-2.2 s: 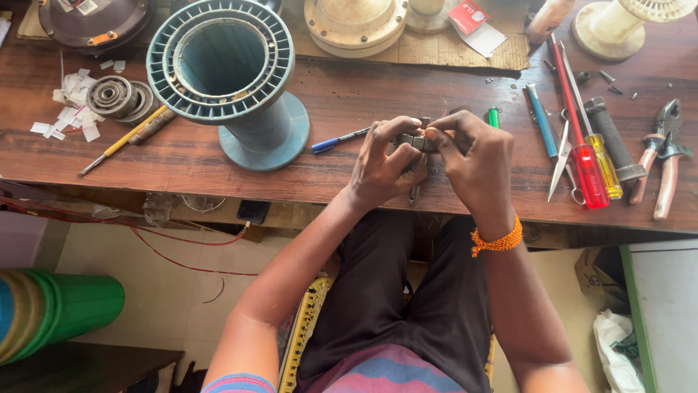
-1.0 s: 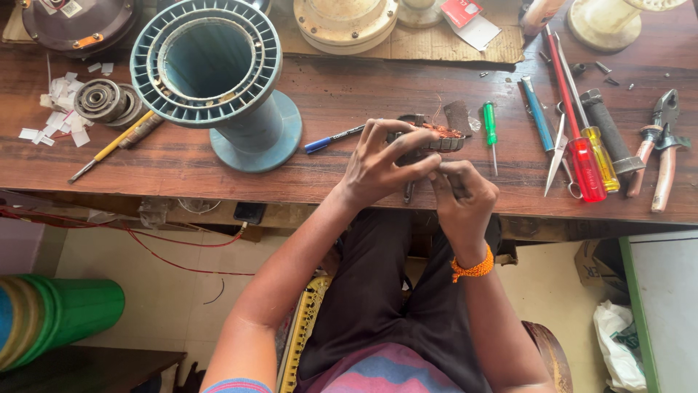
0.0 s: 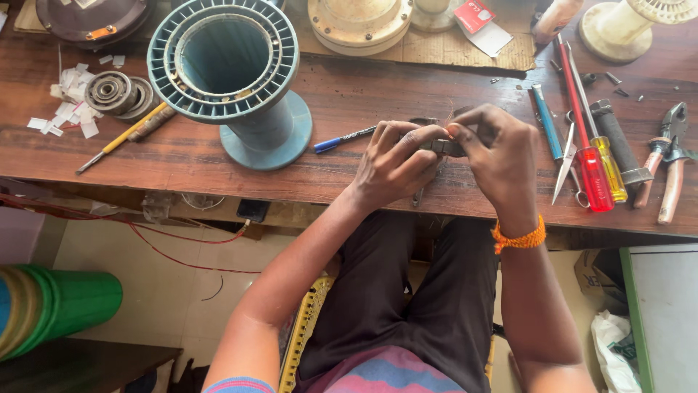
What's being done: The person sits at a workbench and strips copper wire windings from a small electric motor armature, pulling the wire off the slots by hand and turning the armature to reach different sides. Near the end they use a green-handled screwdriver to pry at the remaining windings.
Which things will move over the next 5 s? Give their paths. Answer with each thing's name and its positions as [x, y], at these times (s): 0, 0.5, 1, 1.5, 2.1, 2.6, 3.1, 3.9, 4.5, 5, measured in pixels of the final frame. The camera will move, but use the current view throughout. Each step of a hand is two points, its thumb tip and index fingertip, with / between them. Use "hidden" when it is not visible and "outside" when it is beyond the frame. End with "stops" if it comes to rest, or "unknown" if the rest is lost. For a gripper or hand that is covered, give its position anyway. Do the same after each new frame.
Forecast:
left hand: [436, 160]/[424, 156] [432, 158]/[420, 154] [433, 164]/[430, 163] [426, 157]/[416, 153] [431, 156]/[418, 155] [434, 167]/[448, 166] [428, 156]/[416, 154] [428, 156]/[419, 155] [433, 169]/[447, 166] [425, 154]/[415, 152]
right hand: [451, 123]/[456, 121] [457, 168]/[462, 165] [442, 185]/[447, 185] [437, 127]/[441, 124] [464, 154]/[470, 151] [440, 177]/[445, 178] [452, 159]/[456, 158] [469, 148]/[473, 146] [441, 181]/[446, 179] [442, 140]/[447, 136]

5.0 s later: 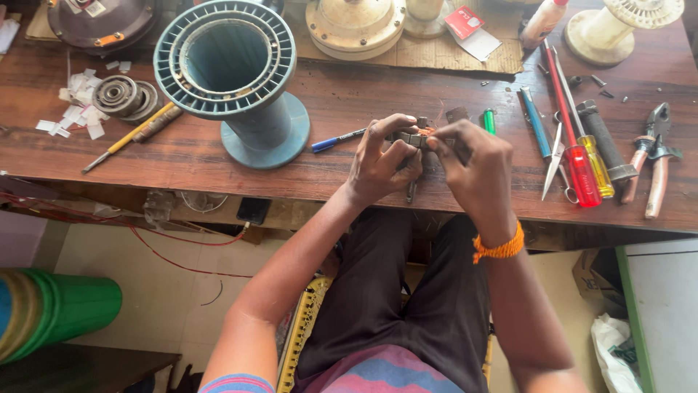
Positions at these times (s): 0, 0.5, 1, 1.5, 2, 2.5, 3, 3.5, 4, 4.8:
small motor armature with copper windings: [420, 139] [423, 140] [436, 143] [438, 143] [433, 140] [423, 139] [436, 142] stops
left hand: [418, 153]/[407, 151] [422, 154]/[411, 152] [431, 157]/[413, 153] [426, 155]/[413, 148] [428, 158]/[419, 156] [421, 154]/[409, 151] [433, 159]/[411, 152] [428, 161]/[426, 150] [427, 165]/[412, 163] [433, 162]/[415, 157]
right hand: [432, 139]/[437, 135] [426, 127]/[428, 124] [443, 122]/[442, 119] [446, 160]/[447, 156] [443, 179]/[449, 176] [428, 120]/[433, 118] [463, 136]/[467, 132] [444, 172]/[449, 172] [442, 180]/[450, 180] [450, 127]/[453, 124]

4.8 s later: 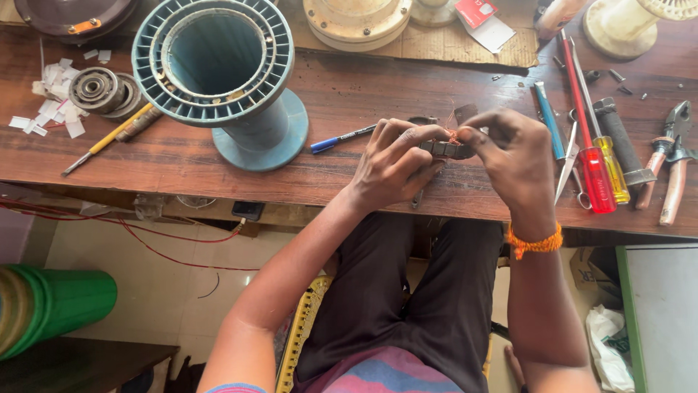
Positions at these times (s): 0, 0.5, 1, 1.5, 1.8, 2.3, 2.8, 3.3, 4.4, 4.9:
small motor armature with copper windings: [444, 146] [446, 146] [444, 143] [435, 143] [445, 147] [447, 144] [442, 142] [436, 143] [444, 143] [428, 140]
left hand: [440, 165]/[422, 161] [438, 165]/[416, 155] [433, 162]/[423, 160] [430, 159]/[418, 155] [442, 162]/[425, 158] [435, 166]/[446, 158] [432, 160]/[420, 156] [432, 162]/[418, 157] [436, 166]/[438, 166] [430, 159]/[417, 154]
right hand: [460, 129]/[463, 126] [453, 173]/[455, 172] [448, 184]/[455, 181] [443, 120]/[449, 117] [469, 143]/[476, 140] [445, 175]/[453, 181] [453, 173]/[461, 169] [445, 113]/[450, 113] [444, 186]/[449, 184] [444, 129]/[447, 126]

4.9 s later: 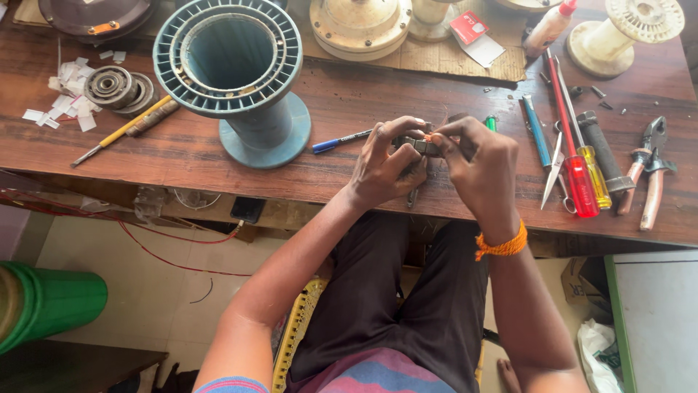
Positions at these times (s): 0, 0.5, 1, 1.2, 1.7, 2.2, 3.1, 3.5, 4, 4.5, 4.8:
small motor armature with copper windings: [423, 144] [439, 148] [440, 148] [440, 147] [425, 145] [438, 149] [433, 145] [431, 147] [440, 150] [437, 147] [433, 145]
left hand: [424, 162]/[412, 157] [433, 162]/[413, 159] [431, 172]/[445, 170] [430, 171]/[433, 168] [425, 160]/[413, 156] [434, 164]/[414, 157] [422, 161]/[412, 159] [423, 161]/[411, 158] [434, 164]/[413, 155] [427, 168]/[433, 168] [422, 163]/[413, 157]
right hand: [438, 134]/[441, 131] [462, 139]/[468, 135] [438, 182]/[444, 183] [440, 189]/[445, 188] [434, 130]/[437, 126] [464, 152]/[468, 149] [446, 162]/[453, 162] [436, 127]/[442, 126] [458, 164]/[465, 165] [433, 189]/[440, 187] [441, 160]/[449, 156]

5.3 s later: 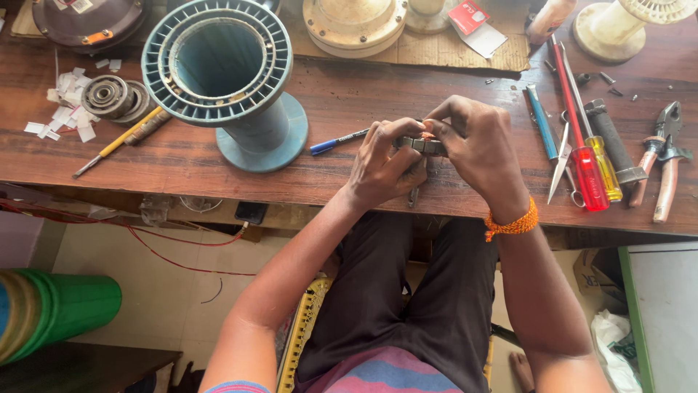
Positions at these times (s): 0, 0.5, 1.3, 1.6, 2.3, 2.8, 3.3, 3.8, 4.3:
small motor armature with copper windings: [425, 144] [440, 145] [434, 143] [435, 145] [436, 147] [439, 148] [436, 145] [418, 145] [438, 149]
left hand: [425, 160]/[416, 152] [430, 159]/[412, 154] [425, 164]/[430, 162] [427, 164]/[422, 160] [427, 164]/[412, 163] [428, 162]/[407, 158] [425, 167]/[428, 166] [420, 162]/[407, 158] [425, 160]/[412, 157]
right hand: [432, 121]/[434, 118] [456, 160]/[459, 156] [443, 185]/[449, 184] [453, 164]/[462, 161] [449, 119]/[452, 115] [446, 172]/[453, 167] [430, 188]/[436, 188] [430, 134]/[436, 129] [465, 153]/[469, 148]

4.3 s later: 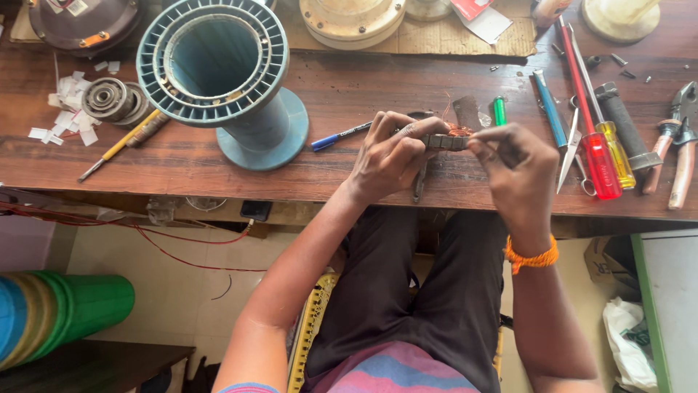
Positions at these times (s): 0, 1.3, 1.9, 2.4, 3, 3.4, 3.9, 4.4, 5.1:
small motor armature with copper windings: [443, 140] [426, 137] [444, 139] [443, 137] [440, 135] [421, 132] [442, 137] [443, 136] [423, 131]
left hand: [430, 152]/[416, 150] [429, 152]/[416, 150] [439, 157]/[419, 152] [429, 147]/[419, 146] [426, 159]/[432, 154] [422, 150]/[411, 150] [434, 150]/[418, 145] [435, 160]/[434, 147] [425, 149]/[411, 147]
right hand: [470, 143]/[475, 138] [435, 119]/[437, 114] [465, 126]/[470, 119] [443, 166]/[450, 165] [442, 181]/[445, 175] [437, 132]/[446, 128] [462, 127]/[468, 125] [441, 165]/[448, 165] [432, 120]/[438, 115]

